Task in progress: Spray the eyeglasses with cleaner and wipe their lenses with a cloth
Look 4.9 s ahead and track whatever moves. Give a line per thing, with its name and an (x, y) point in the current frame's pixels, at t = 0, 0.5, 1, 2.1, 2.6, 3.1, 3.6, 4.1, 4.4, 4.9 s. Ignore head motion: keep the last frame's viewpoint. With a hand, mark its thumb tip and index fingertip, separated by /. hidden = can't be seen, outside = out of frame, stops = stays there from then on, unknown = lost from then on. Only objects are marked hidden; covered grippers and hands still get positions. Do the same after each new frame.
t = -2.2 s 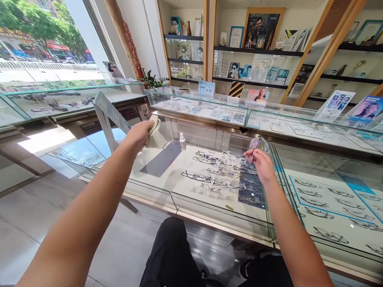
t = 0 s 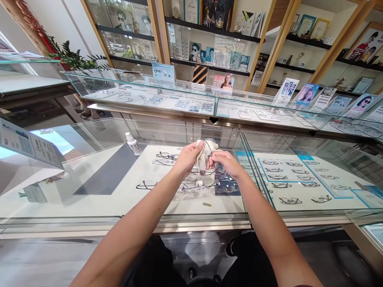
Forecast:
cream cleaning cloth: (205, 155) (206, 153) (207, 148) (207, 150) (205, 154) (204, 153) (208, 151) (211, 162) (210, 161) (209, 159)
thin metal-framed eyeglasses: (209, 155) (210, 155) (210, 153) (207, 152) (207, 153) (206, 152) (227, 142) (217, 143) stops
left hand: (207, 141)/(210, 151) (211, 146)/(210, 149) (214, 148)/(209, 147) (209, 150)/(209, 154) (205, 140)/(208, 154) (208, 143)/(207, 152) (203, 138)/(210, 147) (214, 148)/(212, 163) (214, 148)/(211, 161) (215, 149)/(217, 153)
right hand: (210, 158)/(212, 167) (211, 157)/(212, 165) (211, 154)/(210, 161) (213, 154)/(212, 163) (210, 154)/(210, 164) (207, 157)/(207, 167) (228, 144)/(223, 148) (218, 147)/(211, 147) (216, 149)/(208, 149) (215, 150)/(211, 151)

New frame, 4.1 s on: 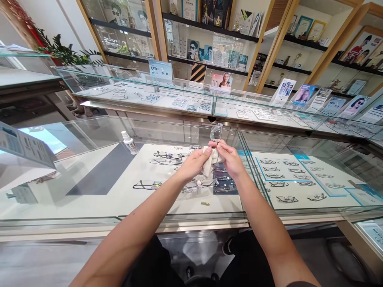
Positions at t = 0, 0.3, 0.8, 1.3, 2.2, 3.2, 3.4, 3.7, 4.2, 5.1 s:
cream cleaning cloth: (209, 162) (209, 160) (208, 159) (210, 157) (216, 157) (218, 159) (214, 160) (210, 163) (217, 160) (220, 161)
left hand: (213, 148)/(210, 162) (213, 147)/(210, 160) (214, 148)/(216, 152) (220, 156)/(217, 155) (223, 160)/(219, 157) (221, 160)/(220, 155) (220, 155)/(218, 147) (210, 145)/(214, 152) (222, 159)/(220, 154) (219, 158)/(220, 156)
right hand: (217, 146)/(209, 147) (215, 148)/(207, 149) (214, 149)/(210, 150) (215, 149)/(211, 150) (221, 143)/(216, 145) (220, 144)/(216, 145) (218, 146)/(213, 146) (214, 149)/(211, 150) (218, 145)/(216, 147) (220, 145)/(218, 146)

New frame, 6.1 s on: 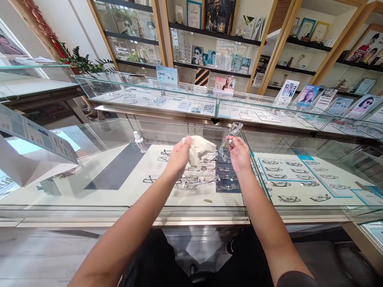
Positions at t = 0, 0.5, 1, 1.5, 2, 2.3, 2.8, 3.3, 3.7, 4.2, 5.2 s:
cream cleaning cloth: (200, 151) (104, 161) (85, 179) (79, 177) stops
thin metal-framed eyeglasses: (231, 138) (228, 146) (213, 159) (205, 145) (213, 128) (219, 116) (215, 107) (209, 102) stops
left hand: (192, 135)/(195, 146) (82, 145)/(90, 155) (98, 157)/(65, 172) (169, 152)/(158, 131) (216, 132)/(203, 116) (220, 123)/(208, 108) (208, 114)/(201, 99) (198, 104)/(189, 92) (199, 103)/(189, 91) (199, 105)/(189, 95) (205, 105)/(193, 93)
right hand: (233, 139)/(232, 140) (232, 146)/(231, 148) (222, 163)/(223, 171) (220, 148)/(223, 156) (223, 127)/(223, 135) (226, 113)/(228, 123) (226, 105)/(224, 105) (223, 113)/(228, 98) (227, 110)/(232, 99) (231, 108)/(228, 112) (224, 112)/(229, 107)

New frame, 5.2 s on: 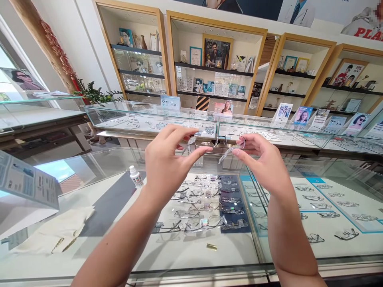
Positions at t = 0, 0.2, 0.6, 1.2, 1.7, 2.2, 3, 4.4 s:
thin metal-framed eyeglasses: (217, 142) (216, 141) (221, 135) (217, 135) (214, 136) (194, 154) hidden (162, 244)
left hand: (213, 147)/(200, 133) (213, 146)/(201, 133) (208, 141)/(201, 126) (208, 139)/(195, 122) (207, 139)/(193, 123) (188, 153)/(173, 133) (158, 279)/(148, 248) (168, 211)/(164, 213)
right hand: (234, 151)/(237, 142) (234, 149)/(237, 142) (235, 146)/(240, 136) (245, 137)/(238, 136) (243, 135)/(234, 130) (230, 148)/(222, 142) (167, 285)/(176, 284) (238, 242)/(236, 240)

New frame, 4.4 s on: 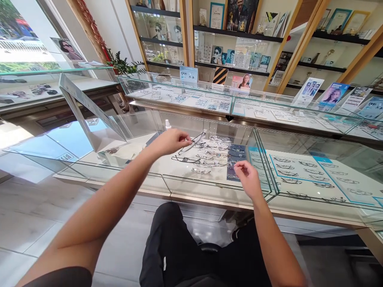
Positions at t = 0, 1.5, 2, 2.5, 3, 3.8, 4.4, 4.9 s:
thin metal-framed eyeglasses: (193, 144) (202, 141) stops
thin metal-framed eyeglasses: hidden (192, 143) (195, 138) (220, 121) (222, 128) (223, 129) (224, 133) (226, 134)
left hand: (192, 143)/(189, 146) (191, 144)/(192, 145) (194, 139)/(192, 139) (221, 122)/(217, 124) (229, 129)/(225, 132) (228, 130)/(225, 134) (229, 132)/(226, 136) (228, 132)/(224, 138)
right hand: (235, 167)/(234, 168) (250, 165)/(247, 169) (252, 164)/(250, 169) (236, 137)/(236, 140) (224, 131)/(224, 134) (227, 133)/(227, 137) (225, 136)/(225, 139) (227, 137)/(228, 138)

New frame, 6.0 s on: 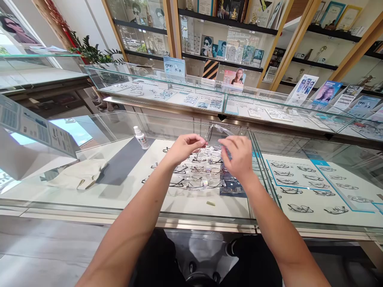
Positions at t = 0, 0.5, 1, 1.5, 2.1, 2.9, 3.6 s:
thin metal-framed eyeglasses: (219, 133) (222, 136) (223, 133) (223, 132) (191, 131) (224, 134) (215, 143)
left hand: (207, 141)/(204, 144) (212, 144)/(207, 148) (210, 140)/(206, 143) (211, 140)/(206, 144) (192, 127)/(190, 131) (215, 144)/(212, 148) (217, 146)/(214, 148)
right hand: (224, 146)/(220, 142) (215, 152)/(210, 146) (216, 149)/(215, 148) (217, 150)/(215, 150) (219, 147)/(218, 149) (241, 136)/(235, 131) (211, 152)/(210, 146)

